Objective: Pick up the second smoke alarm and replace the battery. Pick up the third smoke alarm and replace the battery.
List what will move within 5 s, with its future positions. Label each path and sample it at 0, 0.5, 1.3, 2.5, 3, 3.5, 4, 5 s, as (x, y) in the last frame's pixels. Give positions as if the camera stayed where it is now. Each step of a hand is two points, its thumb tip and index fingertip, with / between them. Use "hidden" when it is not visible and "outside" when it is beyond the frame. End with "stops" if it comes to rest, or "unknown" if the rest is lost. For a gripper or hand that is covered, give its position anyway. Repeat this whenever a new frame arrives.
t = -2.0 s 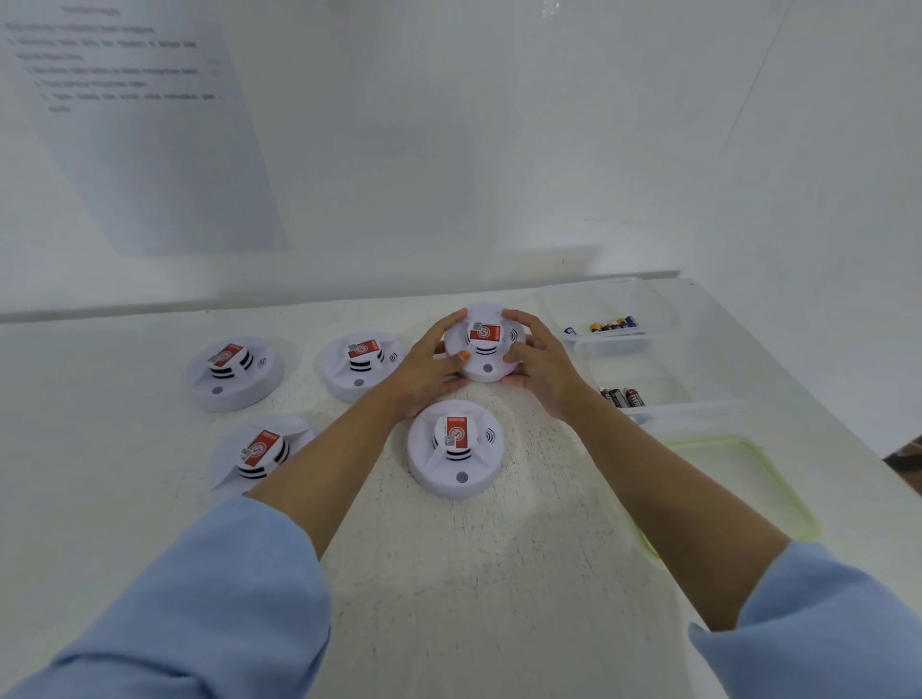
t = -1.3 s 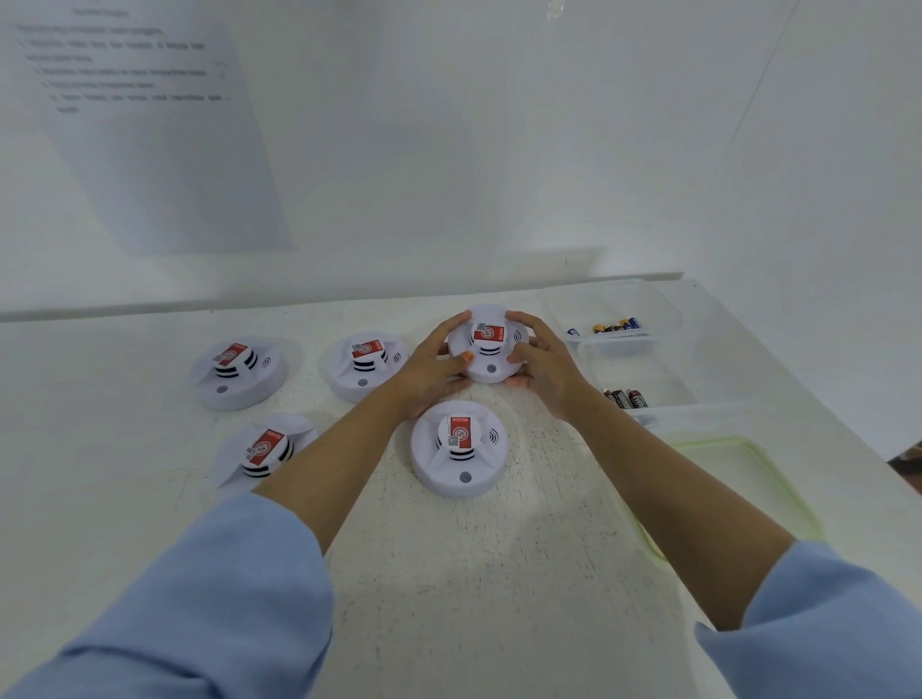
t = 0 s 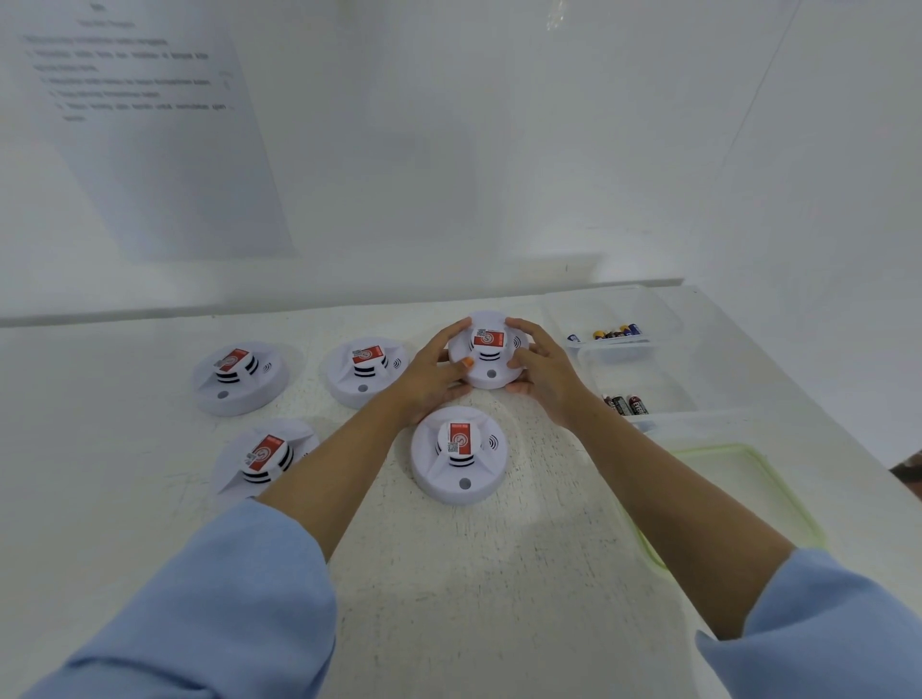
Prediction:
white round smoke alarm: (367, 370) (367, 370) (367, 370) (372, 368) (483, 307) (613, 315) (631, 264) (648, 294)
white plastic mounting plate: hidden hidden hidden hidden hidden hidden (635, 264) (642, 294)
left hand: (474, 360)/(473, 324) (477, 359)/(476, 324) (478, 358)/(475, 330) (367, 406)/(361, 336) (485, 353)/(464, 276) (616, 365)/(575, 275) (661, 325)/(602, 257) (650, 347)/(618, 259)
right hand: (509, 364)/(501, 326) (510, 370)/(503, 328) (513, 361)/(505, 330) (378, 406)/(389, 335) (490, 353)/(490, 273) (625, 361)/(605, 280) (652, 266)/(620, 287) (642, 318)/(643, 251)

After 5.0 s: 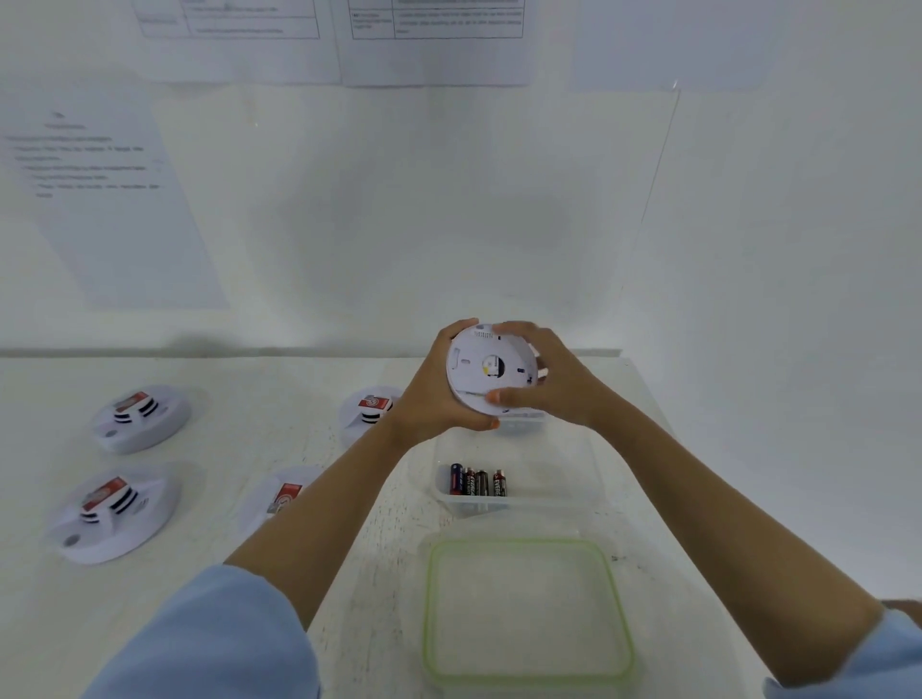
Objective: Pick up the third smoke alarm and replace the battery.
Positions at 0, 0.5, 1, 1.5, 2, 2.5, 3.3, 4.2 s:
white round smoke alarm: (491, 369) (483, 374) (485, 375) (485, 380) (487, 381) (480, 378) (470, 410) (420, 492)
white plastic mounting plate: (493, 368) (486, 372) (488, 372) (491, 378) (491, 378) (490, 372) (518, 401) (519, 597)
left hand: (497, 422)/(478, 331) (490, 428)/(475, 338) (491, 431)/(476, 335) (496, 437)/(479, 343) (497, 437)/(478, 343) (498, 427)/(472, 340) (487, 481)/(458, 370) (436, 581)/(407, 435)
right hand: (486, 392)/(493, 326) (488, 404)/(470, 339) (496, 398)/(473, 339) (505, 417)/(491, 355) (504, 413)/(481, 353) (498, 414)/(479, 347) (530, 451)/(505, 374) (480, 527)/(468, 488)

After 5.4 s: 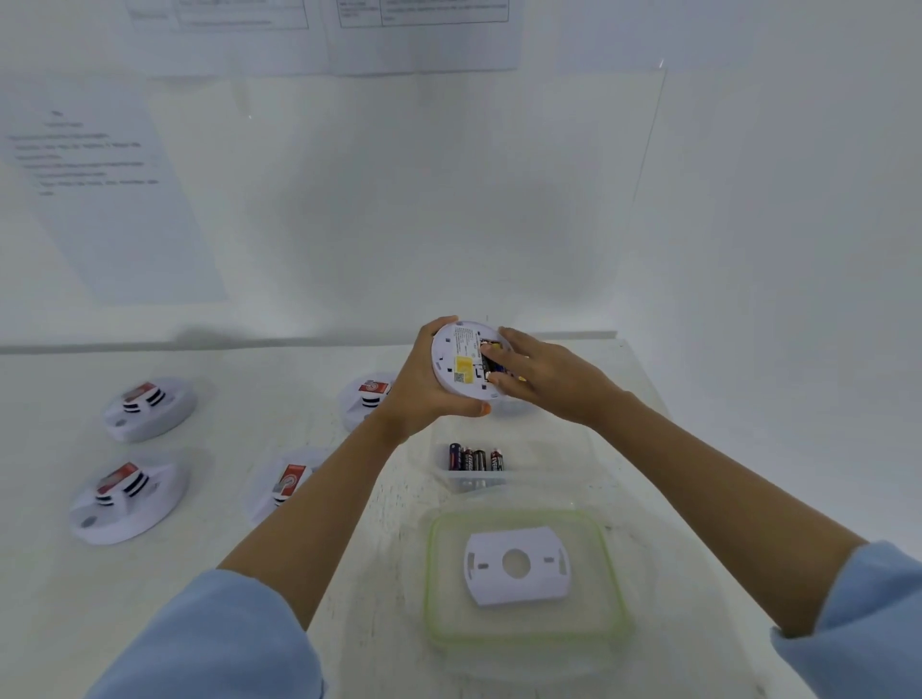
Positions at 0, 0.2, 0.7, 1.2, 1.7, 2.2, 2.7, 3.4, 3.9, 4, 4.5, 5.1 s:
white round smoke alarm: (471, 360) (470, 359) (468, 365) (450, 357) (455, 367) (461, 363) (472, 359) (454, 354) (445, 346) (447, 341) (449, 335) (438, 338)
black AA battery: (487, 360) (485, 360) (481, 364) (511, 378) (512, 431) (521, 452) stops
blue and yellow AA battery: hidden hidden (494, 365) (470, 360) (474, 369) (482, 366) (492, 360) (519, 372) (508, 457) stops
left hand: (487, 413)/(463, 329) (485, 412)/(462, 328) (480, 415)/(460, 330) (465, 415)/(441, 325) (464, 420)/(445, 333) (471, 419)/(453, 329) (487, 413)/(461, 323) (471, 409)/(442, 320) (460, 395)/(431, 313) (462, 388)/(434, 309) (464, 379)/(435, 304) (452, 386)/(422, 309)
right hand: (493, 380)/(494, 357) (492, 366)/(496, 364) (478, 389)/(480, 347) (501, 408)/(515, 366) (508, 465)/(509, 413) (497, 350)/(501, 350) (483, 354)/(496, 344) (519, 355)/(523, 345) (508, 370)/(509, 355) (500, 378)/(500, 355) (470, 392)/(465, 371) (466, 387)/(469, 376)

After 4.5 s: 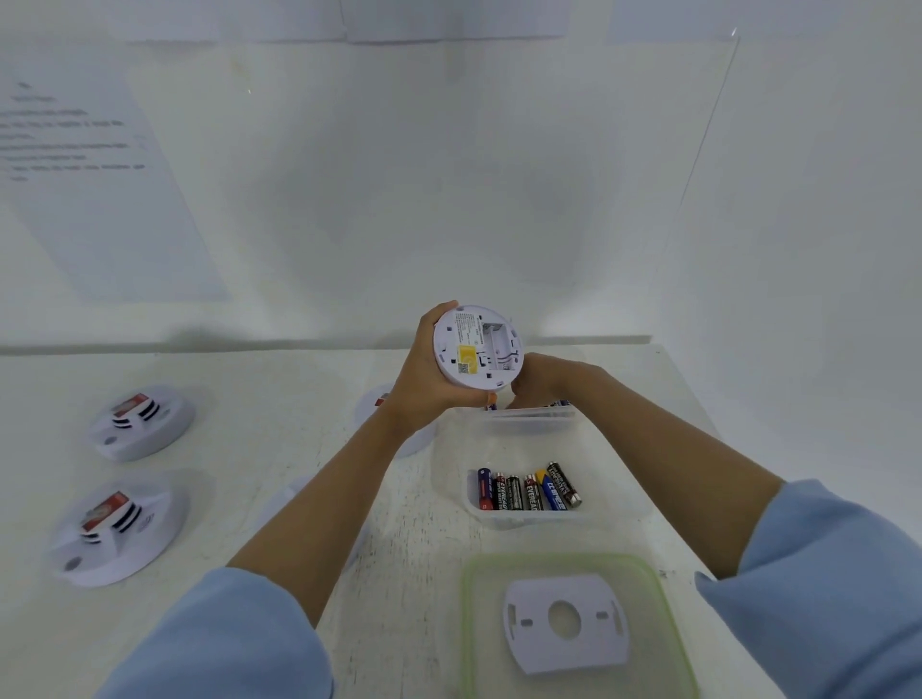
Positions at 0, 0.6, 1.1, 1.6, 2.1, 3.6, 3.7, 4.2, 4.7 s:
white round smoke alarm: (478, 347) (465, 350) (483, 355) (493, 371) (484, 364) (477, 365) (479, 373) (484, 449) (474, 527)
blue and yellow AA battery: hidden (501, 388) (503, 354) (510, 361) (500, 359) (497, 362) (499, 370) (503, 450) (495, 528)
blue and yellow AA battery: hidden hidden hidden hidden hidden (513, 364) (511, 373) (518, 455) (512, 533)
left hand: (496, 398)/(461, 311) (482, 405)/(447, 316) (500, 418)/(471, 320) (516, 442)/(485, 337) (499, 430)/(475, 327) (505, 436)/(461, 329) (508, 446)/(465, 336) (496, 535)/(472, 398) (483, 628)/(459, 466)
right hand: (498, 408)/(490, 383) (494, 403)/(496, 389) (501, 377)/(490, 345) (511, 392)/(501, 340) (496, 393)/(487, 330) (502, 344)/(501, 327) (506, 358)/(503, 342) (537, 484)/(526, 409) (576, 677)/(540, 565)

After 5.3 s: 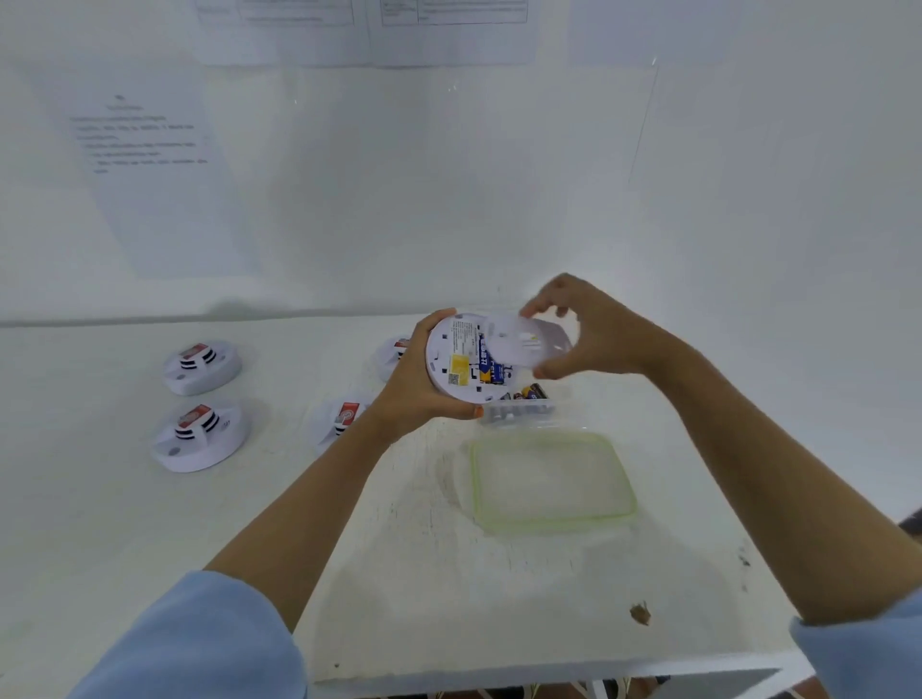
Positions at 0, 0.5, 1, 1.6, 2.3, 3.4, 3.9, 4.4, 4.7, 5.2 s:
white round smoke alarm: (470, 357) (494, 338) (491, 334) (455, 321) (299, 330) (290, 347) (292, 348) (281, 347) stops
white plastic mounting plate: (526, 340) (497, 336) (493, 333) (466, 323) hidden hidden hidden hidden hidden hidden
left hand: (482, 417)/(461, 322) (504, 389)/(486, 304) (501, 386)/(479, 304) (484, 357)/(453, 288) (293, 334)/(301, 312) (288, 352)/(294, 323) (288, 352)/(294, 323) (281, 358)/(295, 327) stops
right hand: (533, 375)/(520, 319) (502, 364)/(487, 307) (500, 358)/(482, 308) (446, 327)/(443, 287) (319, 332)/(326, 306) (291, 373)/(327, 324) (293, 372)/(328, 322) (303, 364)/(306, 331) stops

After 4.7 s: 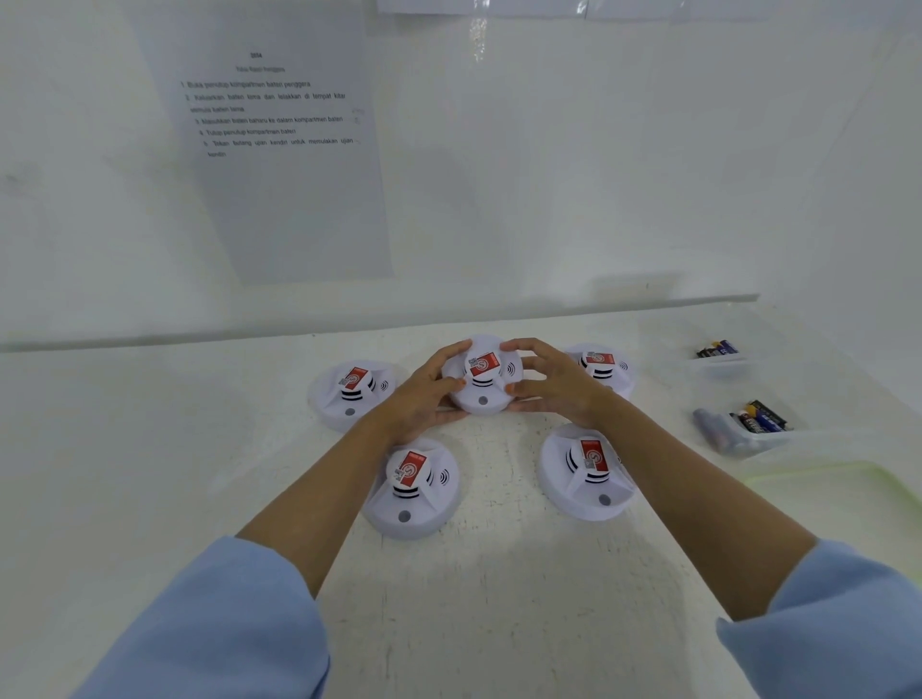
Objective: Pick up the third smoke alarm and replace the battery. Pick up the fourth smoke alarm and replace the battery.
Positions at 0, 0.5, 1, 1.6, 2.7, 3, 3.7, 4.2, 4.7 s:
white round smoke alarm: (483, 375) (483, 376) (483, 376) (483, 376) (483, 377) (484, 378) (489, 387) (476, 394) (476, 394)
left hand: (466, 382)/(474, 345) (467, 382)/(475, 347) (467, 381)/(474, 348) (468, 382)/(475, 348) (468, 381)/(475, 349) (469, 381)/(475, 350) (472, 383)/(474, 355) (409, 467)/(410, 409) (389, 536)/(399, 449)
right hand: (504, 393)/(497, 353) (503, 392)/(497, 352) (504, 390)/(497, 353) (504, 390)/(497, 353) (504, 390)/(498, 353) (504, 390)/(498, 354) (508, 395)/(499, 365) (427, 471)/(425, 399) (410, 539)/(425, 446)

